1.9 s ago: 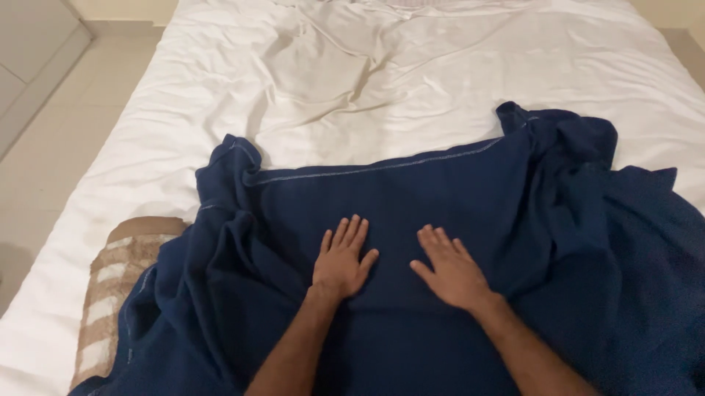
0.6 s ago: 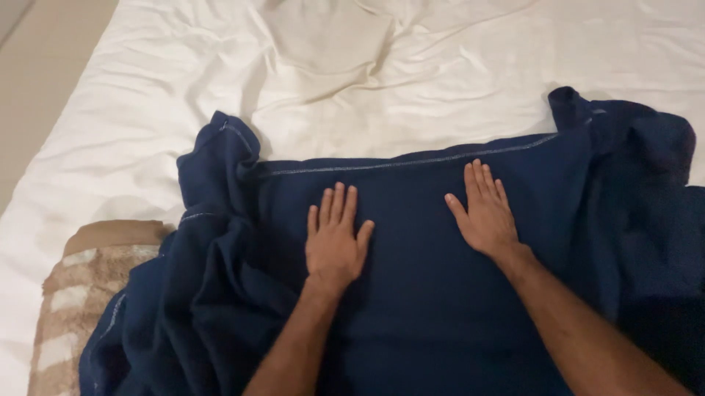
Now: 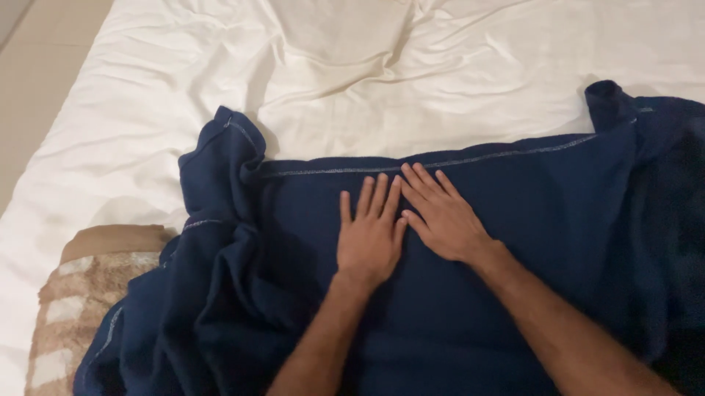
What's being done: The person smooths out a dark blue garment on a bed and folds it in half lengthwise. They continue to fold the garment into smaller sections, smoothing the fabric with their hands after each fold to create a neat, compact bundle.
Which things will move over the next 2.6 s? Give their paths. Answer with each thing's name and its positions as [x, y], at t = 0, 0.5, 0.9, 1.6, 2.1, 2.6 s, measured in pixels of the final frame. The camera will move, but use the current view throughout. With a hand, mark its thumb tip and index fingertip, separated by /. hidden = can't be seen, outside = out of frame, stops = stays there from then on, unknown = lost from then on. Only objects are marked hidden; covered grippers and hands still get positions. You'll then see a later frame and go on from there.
dark blue garment: [419, 280] [419, 280] [419, 280] [419, 280] [419, 280] [417, 306]
left hand: [396, 215]/[380, 175] [350, 194]/[311, 166] [376, 243]/[337, 207] [365, 288]/[350, 248] [343, 378]/[350, 302] [339, 328]/[349, 299]
right hand: [405, 215]/[400, 175] [443, 204]/[465, 165] [432, 258]/[441, 217] [445, 306]/[447, 275] outside/[475, 316] [474, 362]/[477, 340]

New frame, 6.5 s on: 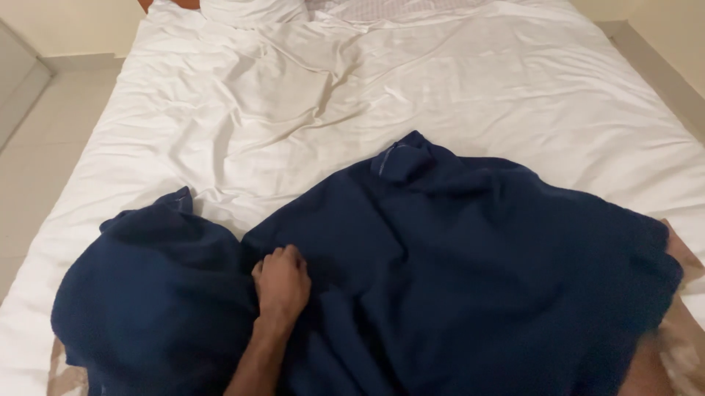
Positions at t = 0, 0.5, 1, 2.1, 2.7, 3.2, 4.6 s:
dark blue garment: [386, 291] [355, 329] [332, 357] [318, 330] [318, 345] [311, 333] [322, 323]
left hand: [303, 261]/[298, 259] [158, 269]/[166, 285] [261, 287]/[286, 261] [268, 278]/[254, 265] [269, 322]/[275, 313] [281, 265]/[274, 273] [265, 283]/[255, 275]

